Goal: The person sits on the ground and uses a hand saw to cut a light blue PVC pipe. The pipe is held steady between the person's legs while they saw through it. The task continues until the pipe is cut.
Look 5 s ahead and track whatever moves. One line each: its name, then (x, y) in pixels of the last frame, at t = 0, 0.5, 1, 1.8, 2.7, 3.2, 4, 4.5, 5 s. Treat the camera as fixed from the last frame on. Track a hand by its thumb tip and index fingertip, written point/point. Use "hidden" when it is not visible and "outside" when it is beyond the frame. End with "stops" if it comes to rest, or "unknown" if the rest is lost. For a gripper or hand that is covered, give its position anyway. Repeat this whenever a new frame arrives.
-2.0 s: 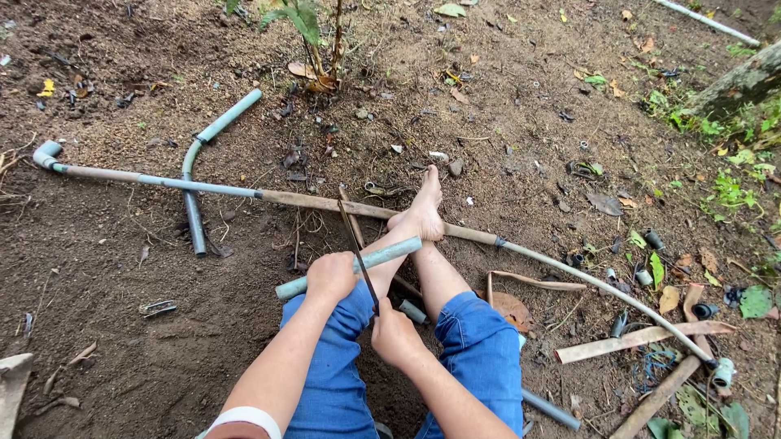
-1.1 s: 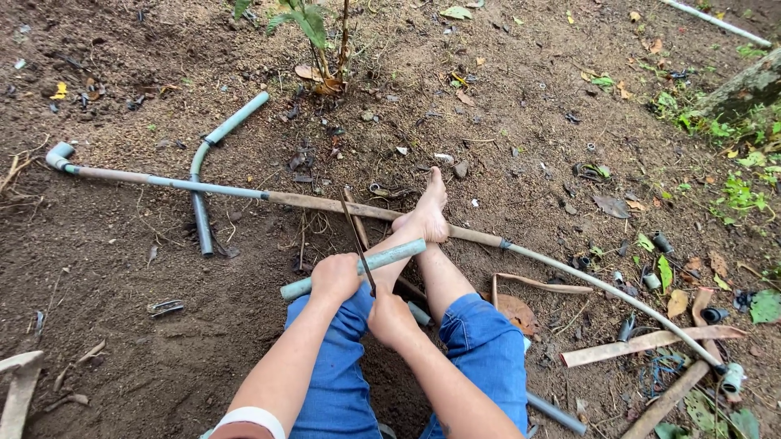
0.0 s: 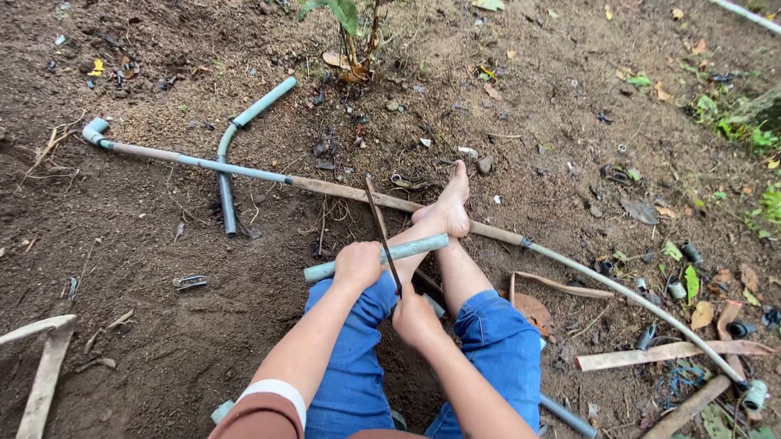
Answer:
right hand: (402, 304)/(406, 285) (400, 296)/(402, 282) (398, 287)/(397, 281) (402, 305)/(405, 290) (406, 308)/(405, 288) (398, 298)/(400, 292) (407, 306)/(409, 291) (408, 304)/(411, 292) (400, 291)/(403, 279)

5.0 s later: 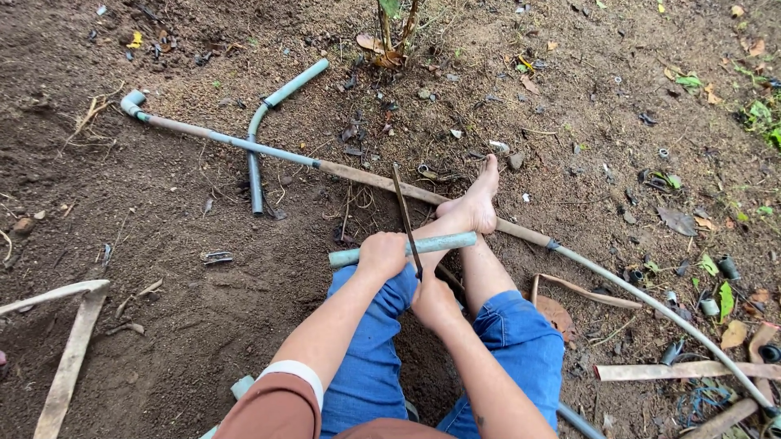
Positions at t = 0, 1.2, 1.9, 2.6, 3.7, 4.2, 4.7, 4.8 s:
hand saw with black handle: (408, 228) (410, 231) (414, 238) (408, 238) (403, 239) (407, 247) (407, 241) (403, 229)
right hand: (422, 286)/(425, 273) (421, 293)/(421, 285) (429, 303)/(432, 292) (422, 303)/(425, 286) (425, 304)/(428, 290) (423, 307)/(427, 293) (424, 301)/(427, 289) (420, 289)/(418, 280)

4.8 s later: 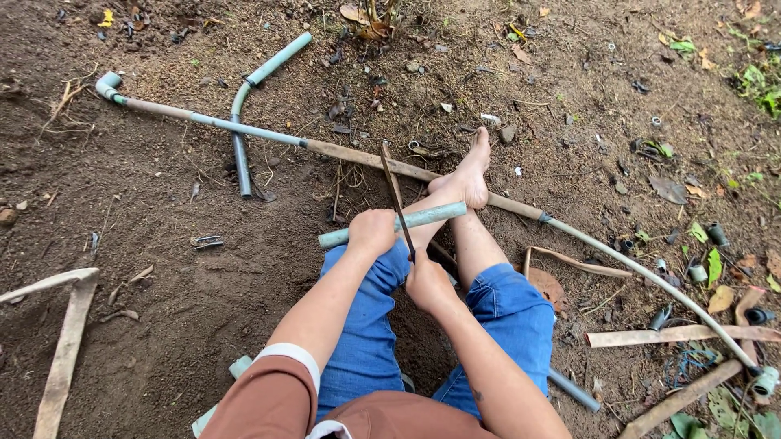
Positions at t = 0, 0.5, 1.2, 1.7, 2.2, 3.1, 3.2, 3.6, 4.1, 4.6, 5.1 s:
right hand: (418, 267)/(416, 259) (415, 265)/(415, 257) (419, 283)/(425, 271) (417, 271)/(419, 258) (418, 274)/(419, 269) (415, 273)/(414, 268) (409, 256)/(410, 253) (416, 270)/(416, 262) (414, 257)/(413, 252) (416, 274)/(419, 269) (411, 260)/(415, 244)

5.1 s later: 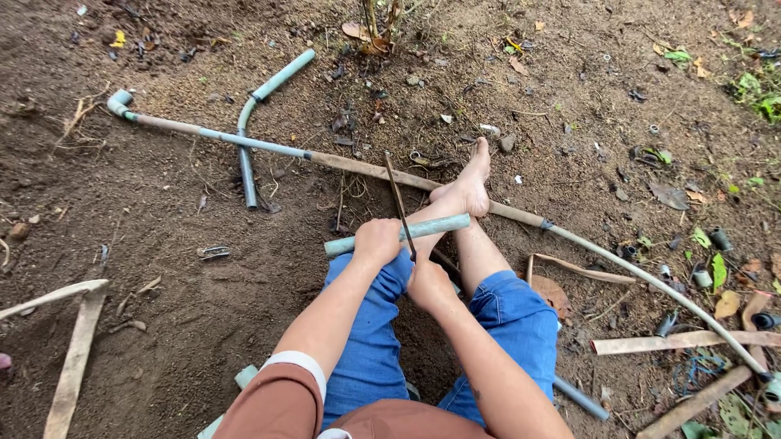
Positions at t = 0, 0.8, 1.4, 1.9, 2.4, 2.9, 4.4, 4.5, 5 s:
hand saw with black handle: (402, 213) (411, 232) (421, 254) (424, 262) (424, 259) (422, 265) (433, 247) (433, 252) (414, 237)
left hand: (398, 243)/(391, 235) (404, 240)/(404, 187) (406, 245)/(412, 210) (405, 248)/(411, 210) (407, 241)/(412, 209) (406, 245)/(407, 209) (405, 245)/(404, 214) (406, 243)/(403, 213) (399, 239)/(409, 196)
right hand: (416, 270)/(420, 255) (423, 290)/(424, 277) (457, 265)/(476, 229) (475, 214)/(486, 172) (484, 207)/(488, 164) (481, 219)/(487, 174) (522, 222)/(492, 189) (449, 254)/(473, 210) (437, 291)/(441, 268)

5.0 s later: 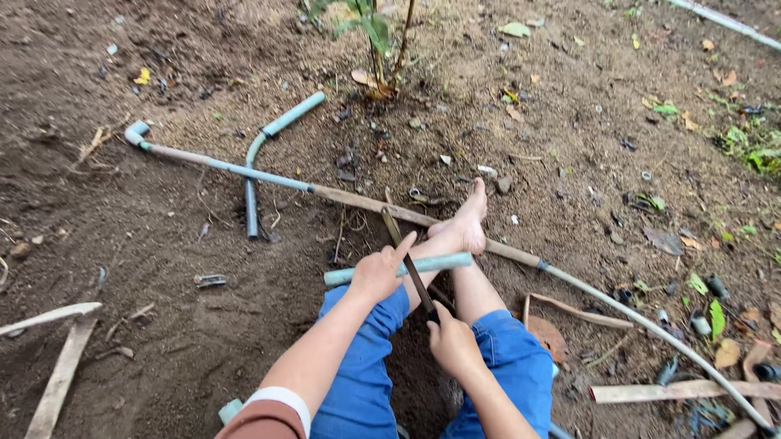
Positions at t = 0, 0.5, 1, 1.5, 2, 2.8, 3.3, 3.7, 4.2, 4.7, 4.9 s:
hand saw with black handle: (412, 271) (419, 265) (409, 267) (401, 251) (401, 252) (399, 241) (402, 247) stops
left hand: (397, 273)/(409, 231) (401, 272)/(389, 261) stops
right hand: (434, 327)/(438, 303) (430, 326)/(434, 308) (425, 326)/(427, 313) (416, 309)/(420, 303) (417, 312)/(419, 305) (415, 300)/(418, 290) (419, 311)/(422, 300) (418, 305)/(419, 299) (418, 311)/(421, 302) stops

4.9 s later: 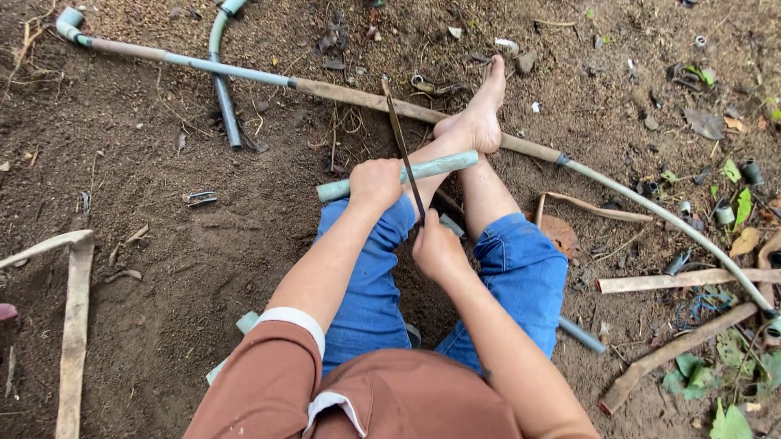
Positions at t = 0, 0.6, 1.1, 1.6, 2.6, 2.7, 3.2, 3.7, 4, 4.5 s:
hand saw with black handle: (405, 160) (402, 150) (403, 153) (404, 160) (413, 183) (410, 169) (405, 163) (408, 164) (410, 177) (409, 178)
right hand: (426, 232)/(430, 221) (420, 216)/(422, 208) (418, 223)/(423, 211) (423, 230)/(431, 204) (427, 249)/(434, 244) (426, 238)/(433, 233) (424, 229)/(428, 217) (426, 227)/(430, 211) (430, 245)/(435, 229) (423, 243)/(428, 237)

